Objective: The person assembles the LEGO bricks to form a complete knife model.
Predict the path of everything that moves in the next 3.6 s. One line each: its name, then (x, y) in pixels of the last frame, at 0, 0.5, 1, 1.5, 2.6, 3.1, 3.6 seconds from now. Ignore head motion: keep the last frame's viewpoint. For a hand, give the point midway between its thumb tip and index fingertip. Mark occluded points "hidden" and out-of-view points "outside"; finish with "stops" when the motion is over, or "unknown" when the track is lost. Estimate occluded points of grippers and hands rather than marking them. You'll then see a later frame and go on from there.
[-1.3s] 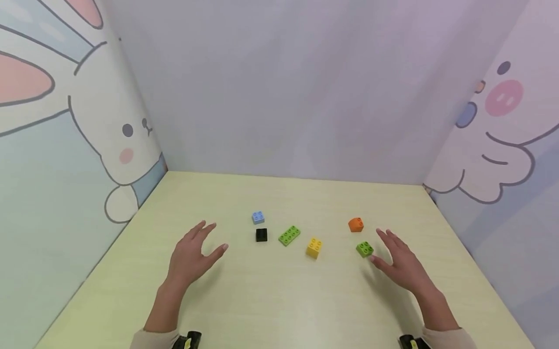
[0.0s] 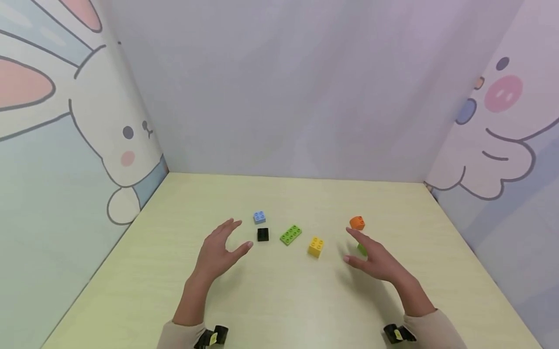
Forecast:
left hand: (245, 236) (265, 234) (279, 236) (284, 238) stops
right hand: (348, 246) (338, 243) (326, 242) (317, 243) (319, 251) stops

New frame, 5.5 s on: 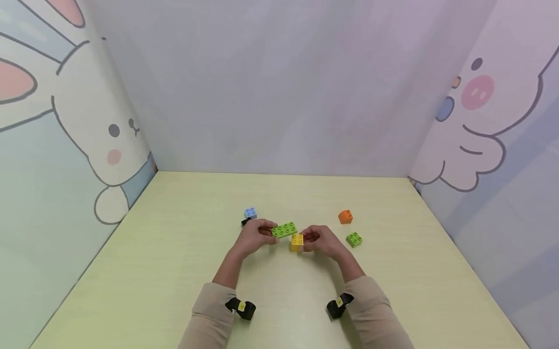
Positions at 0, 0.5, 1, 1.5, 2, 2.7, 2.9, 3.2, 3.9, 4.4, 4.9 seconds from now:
long green flat brick: (284, 230) (289, 235) (292, 237) stops
left hand: (278, 236) (283, 240) (286, 241) (287, 243) stops

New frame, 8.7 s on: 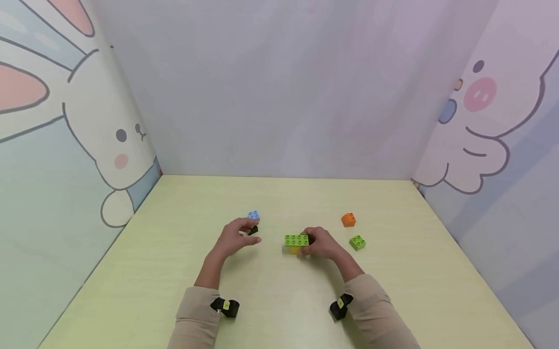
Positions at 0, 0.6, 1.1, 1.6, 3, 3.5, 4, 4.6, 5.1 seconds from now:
black square brick: (252, 229) (252, 229) (252, 226) (251, 227) (252, 227) (256, 226) (261, 225) (273, 227) (280, 228)
left hand: (258, 233) (252, 230) (250, 228) (250, 228) (251, 229) (254, 230) (260, 229) (272, 231) (280, 232)

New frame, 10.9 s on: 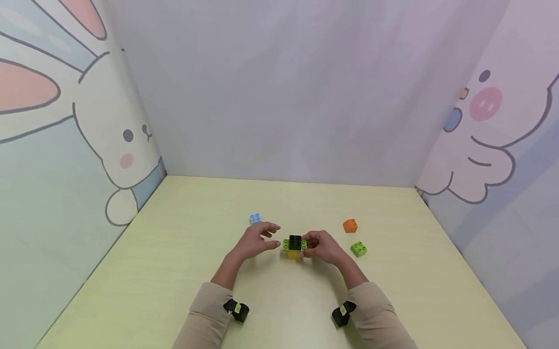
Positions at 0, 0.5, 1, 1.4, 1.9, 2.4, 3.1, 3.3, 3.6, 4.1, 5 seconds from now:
light blue square brick: (255, 219) (255, 219) (255, 219) (255, 219) (255, 219) (256, 220) (255, 216) (254, 217) (260, 218) (271, 224) (279, 227)
left hand: (280, 238) (270, 232) (262, 226) (256, 221) (256, 217) (255, 219) (252, 219) (252, 219) (255, 221) (269, 226) (278, 229)

